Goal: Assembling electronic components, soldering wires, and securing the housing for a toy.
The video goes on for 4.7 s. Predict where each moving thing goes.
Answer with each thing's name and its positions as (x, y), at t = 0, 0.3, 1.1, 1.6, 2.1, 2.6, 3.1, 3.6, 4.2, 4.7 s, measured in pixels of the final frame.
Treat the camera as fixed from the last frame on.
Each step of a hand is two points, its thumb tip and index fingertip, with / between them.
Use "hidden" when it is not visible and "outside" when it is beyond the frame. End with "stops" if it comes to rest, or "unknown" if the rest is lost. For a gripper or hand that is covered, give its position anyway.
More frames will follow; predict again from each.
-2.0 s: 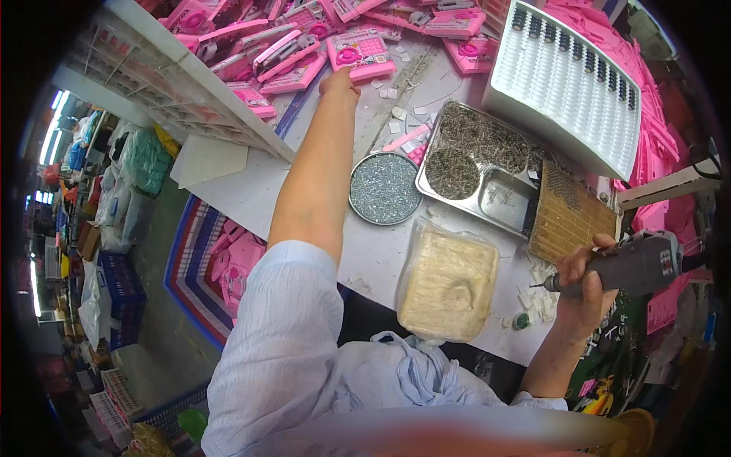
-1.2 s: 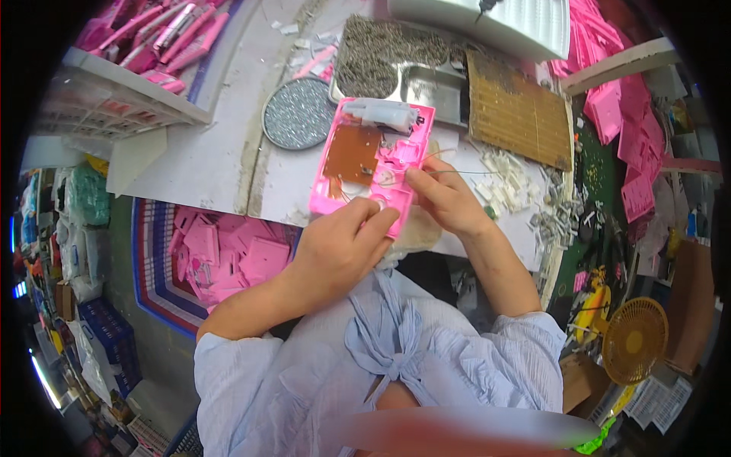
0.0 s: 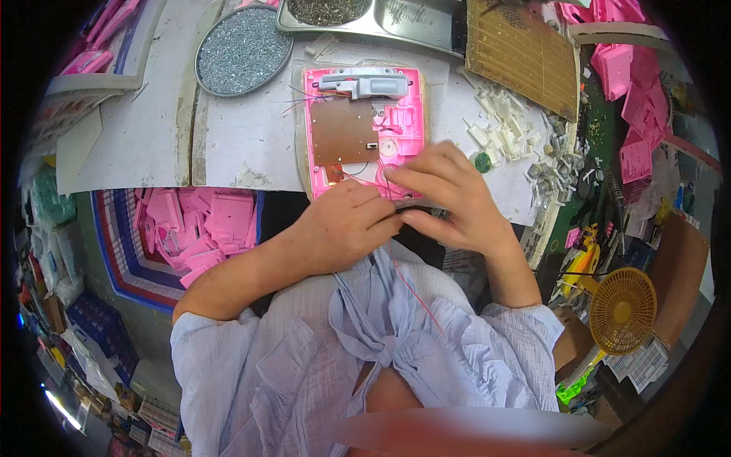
white plastic button piece: hidden hidden hidden hidden hidden hidden hidden (491, 144) (490, 112) (449, 51)
left hand: (383, 238)/(396, 219) (316, 210)/(310, 209) (325, 217)/(325, 202) (322, 213)/(324, 201) (323, 207)/(321, 196) (319, 205)/(320, 189) (315, 209)/(318, 193) (416, 21)/(413, 16) (399, 16)/(396, 3) (408, 63)/(409, 33)
right hand: (399, 226)/(394, 197) (350, 210)/(346, 179) (508, 56)/(506, 48) unknown

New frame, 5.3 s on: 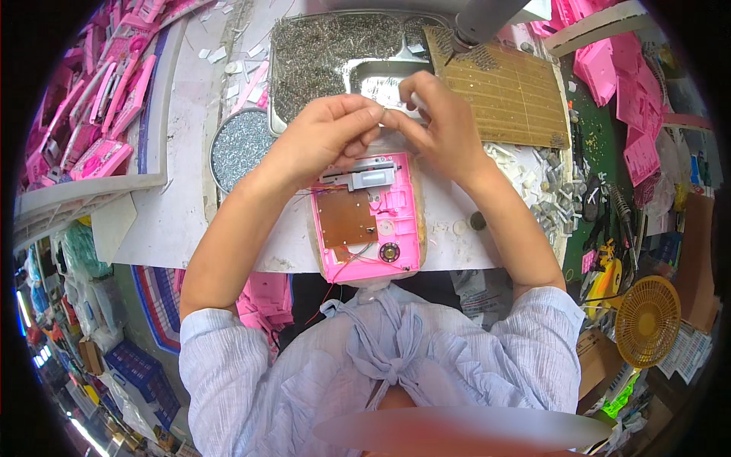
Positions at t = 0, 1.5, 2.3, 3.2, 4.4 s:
white plastic button piece: (418, 105) (442, 118) (429, 128) hidden (410, 230)
small metal spring: (383, 115) (391, 111) (385, 116) (384, 218) (374, 223)
left hand: (381, 116)/(389, 122) (384, 105)/(377, 135) (379, 99)/(371, 140) (382, 227)/(382, 227) (365, 220)/(363, 214)
right hand: (389, 110)/(407, 97) (402, 116)/(416, 117) (391, 125)/(402, 120) (397, 221)/(390, 192) (423, 238)/(422, 221)

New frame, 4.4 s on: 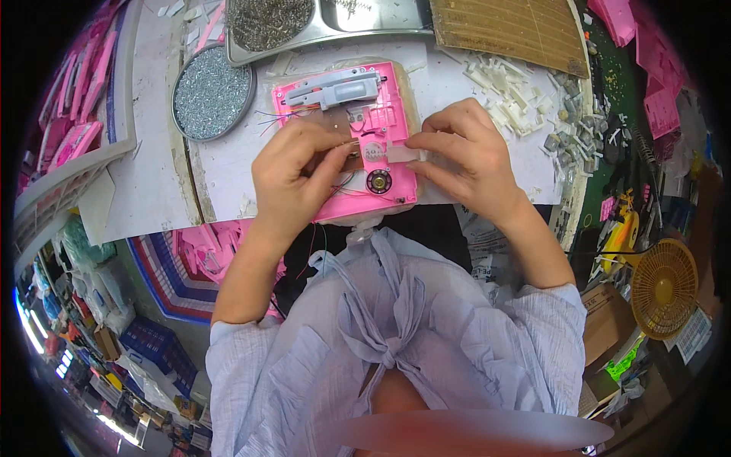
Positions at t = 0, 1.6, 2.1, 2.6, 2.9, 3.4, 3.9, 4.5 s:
white plastic button piece: (402, 153) (387, 150) stops
small gray block component with white stem: hidden hidden (465, 137) (499, 173) (514, 162) (520, 165) (538, 150) (492, 143)
left hand: (346, 146)/(343, 139) (360, 175)/(370, 152) (421, 159)/(417, 134) (498, 132)/(489, 137) outside outside outside (422, 148)/(429, 137)
right hand: (420, 164)/(417, 142) (520, 137)/(528, 127) (472, 152)/(490, 134) (504, 186)/(515, 171) (523, 194)/(530, 173) (526, 195)/(533, 177) (524, 172)/(538, 135) (496, 153)/(492, 125)

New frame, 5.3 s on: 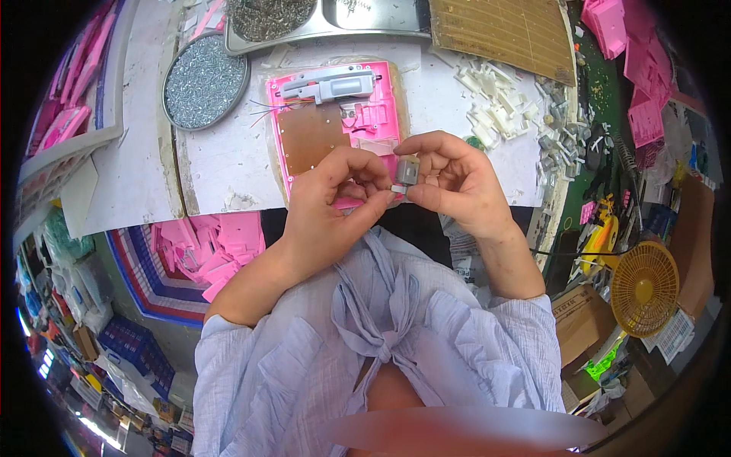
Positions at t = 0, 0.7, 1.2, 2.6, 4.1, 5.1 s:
small gray block component with white stem: (407, 173) (393, 190) (381, 189) hidden (347, 124) (370, 116)
left hand: (387, 196)/(382, 168) (366, 196)/(364, 181) (358, 196)/(352, 184) (309, 156)/(307, 146) (328, 133)/(327, 115) (352, 124)/(364, 105)
right hand: (407, 196)/(394, 150) (401, 200)/(396, 173) (395, 203)/(388, 184) (333, 135)/(316, 125) (354, 124)/(342, 104) (376, 138)/(371, 120)

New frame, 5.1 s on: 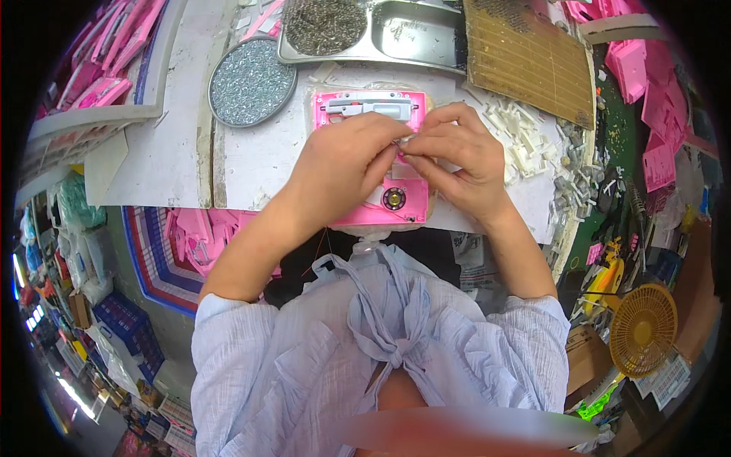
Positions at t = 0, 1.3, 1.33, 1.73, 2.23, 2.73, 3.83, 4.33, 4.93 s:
black soldering iron: hidden (635, 263) (626, 267) (487, 225) (483, 215) (487, 219) (497, 215) (496, 216) (484, 205)
left hand: (389, 146)/(402, 130) (400, 154)/(396, 150) (400, 154)/(395, 149) (401, 156)/(395, 152) (399, 154)/(396, 151) (395, 155)/(397, 150) (397, 155)/(395, 152) (396, 155)/(395, 151) (397, 144)/(401, 137)
right hand: (408, 162)/(407, 145) (629, 283)/(630, 279) (623, 282)/(625, 280) (467, 216)/(478, 197) (461, 206)/(470, 187) (465, 210)/(477, 191) (476, 209)/(490, 190) (473, 210)/(487, 190) (461, 198)/(473, 178)

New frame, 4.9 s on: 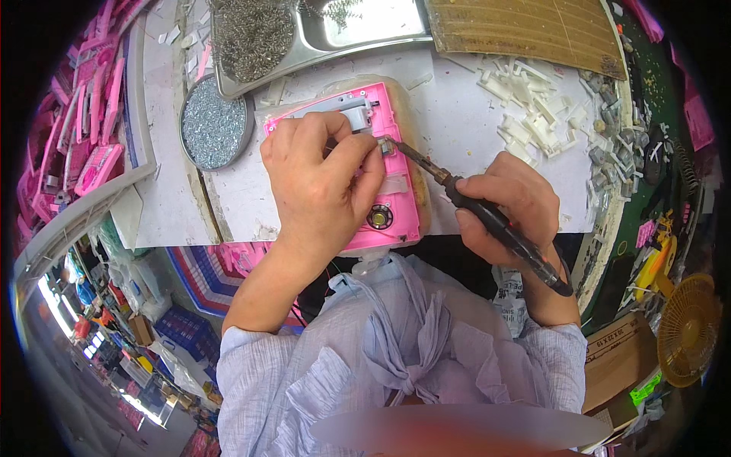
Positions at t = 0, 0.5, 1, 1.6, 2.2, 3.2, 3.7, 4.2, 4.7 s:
black soldering iron: (485, 214) (479, 212) (496, 215) (499, 219) (499, 205) (354, 116) (383, 141) (440, 162) (425, 212)
left hand: (370, 152)/(369, 144) (371, 154)/(370, 144) (373, 155)/(371, 146) (373, 155)/(373, 144) (298, 175)/(286, 171) (320, 144)/(321, 135) (325, 151)/(318, 148) stops
right hand: (459, 205)/(462, 182) (457, 204)/(458, 183) (468, 204)/(472, 186) (473, 207)/(480, 189) (474, 196)/(484, 168) (325, 132)/(297, 69) (365, 155)/(332, 115) (393, 167)/(398, 120) (403, 206)/(403, 188)

